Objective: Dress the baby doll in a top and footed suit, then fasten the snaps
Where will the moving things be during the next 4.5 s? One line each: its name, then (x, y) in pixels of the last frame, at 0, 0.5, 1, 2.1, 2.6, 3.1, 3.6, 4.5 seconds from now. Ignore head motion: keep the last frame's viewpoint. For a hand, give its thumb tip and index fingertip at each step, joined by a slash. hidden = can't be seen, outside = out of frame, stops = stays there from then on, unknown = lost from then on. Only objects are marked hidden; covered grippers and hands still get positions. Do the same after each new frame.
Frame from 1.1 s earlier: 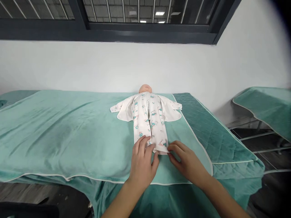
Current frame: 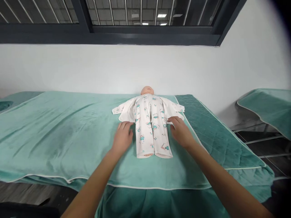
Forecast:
white printed baby top: (148, 107) (148, 107) (148, 107) (148, 107) (149, 109) (149, 109) (148, 107) (150, 118)
left hand: (131, 131)/(135, 126) (140, 122)/(144, 123) (143, 124)/(144, 120) (134, 132)/(137, 134) (125, 124)/(127, 122) (123, 120)/(119, 121) (122, 110)/(121, 112) (146, 94)/(146, 97)
right hand: (171, 126)/(165, 123) (161, 125)/(160, 125) (160, 124)/(158, 125) (164, 131)/(159, 130) (177, 122)/(176, 119) (181, 119)/(183, 121) (175, 103)/(177, 106) (149, 94)/(152, 97)

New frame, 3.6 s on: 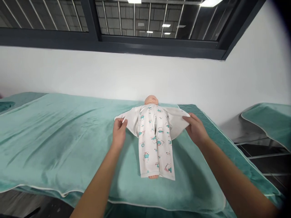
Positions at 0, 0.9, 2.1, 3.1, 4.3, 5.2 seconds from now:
white printed baby top: (152, 116) (152, 125) stops
left hand: (126, 120)/(125, 123) (151, 103)/(150, 106) (152, 102)/(153, 101) (149, 104)/(153, 103) (152, 106)/(152, 106) (151, 105)/(153, 105)
right hand: (182, 117)/(184, 120) (153, 104)/(157, 107) (153, 104)/(153, 104) (153, 105)/(154, 105) stops

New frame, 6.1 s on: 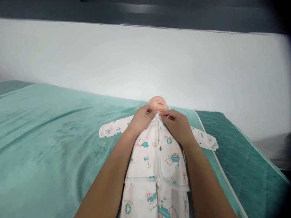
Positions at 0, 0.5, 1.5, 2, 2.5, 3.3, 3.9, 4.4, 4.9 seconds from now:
left hand: (157, 111)/(156, 114) (157, 113)/(160, 114) (158, 127)/(157, 130) (160, 126)/(160, 128) (160, 128)/(160, 125) (160, 129)/(160, 124) (155, 131)/(159, 128) (158, 134)/(155, 140) (159, 152)/(158, 154)
right hand: (164, 117)/(160, 117) (164, 116)/(161, 116) (162, 131)/(170, 137) (164, 126)/(164, 131) (164, 130)/(163, 130) (161, 131)/(160, 131) (164, 129)/(162, 130) (163, 129)/(170, 139) (166, 157)/(168, 161)

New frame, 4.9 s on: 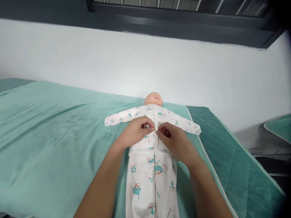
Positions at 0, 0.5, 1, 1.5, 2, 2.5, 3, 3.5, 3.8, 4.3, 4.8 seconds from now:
left hand: (154, 128)/(154, 130) (156, 127)/(155, 129) (157, 126)/(157, 129) (159, 126)/(156, 127) (159, 127)/(155, 126) (155, 127)/(154, 127) (155, 126)/(152, 133) (157, 126)/(154, 130) (155, 126)/(158, 122) (157, 126)/(159, 116) (156, 124)/(158, 115)
right hand: (159, 132)/(161, 135) (160, 132)/(160, 135) (162, 128)/(161, 128) (158, 130)/(157, 127) (155, 133)/(155, 128) (157, 131)/(157, 126) (164, 127)/(163, 121) (160, 129)/(161, 119) (161, 127)/(160, 117) stops

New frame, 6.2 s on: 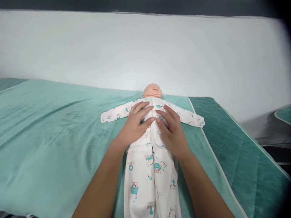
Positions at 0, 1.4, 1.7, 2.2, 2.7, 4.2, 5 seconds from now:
white printed baby top: (152, 118) (152, 118) (152, 118) (152, 118) (153, 120) (151, 126) (151, 126)
left hand: (154, 118)/(156, 107) (153, 102)/(156, 98) (145, 100)/(148, 96) (109, 122)/(106, 112) (98, 120)/(102, 110) (106, 120)/(106, 115) (106, 120)/(105, 115)
right hand: (158, 120)/(156, 112) (164, 115)/(163, 107) (170, 113)/(169, 105) (194, 126)/(198, 119) (195, 126)/(199, 118) outside outside

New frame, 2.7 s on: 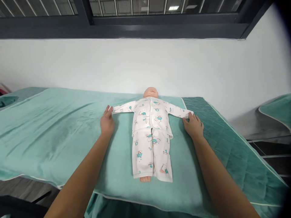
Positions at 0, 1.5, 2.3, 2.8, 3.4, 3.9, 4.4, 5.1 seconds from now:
right hand: (185, 117)/(189, 112) (156, 176)/(152, 175) (169, 184)/(166, 176) (172, 189)/(168, 183) (152, 181)/(147, 178) (154, 186)/(147, 184) (158, 174)/(153, 167) (152, 136)/(148, 129)

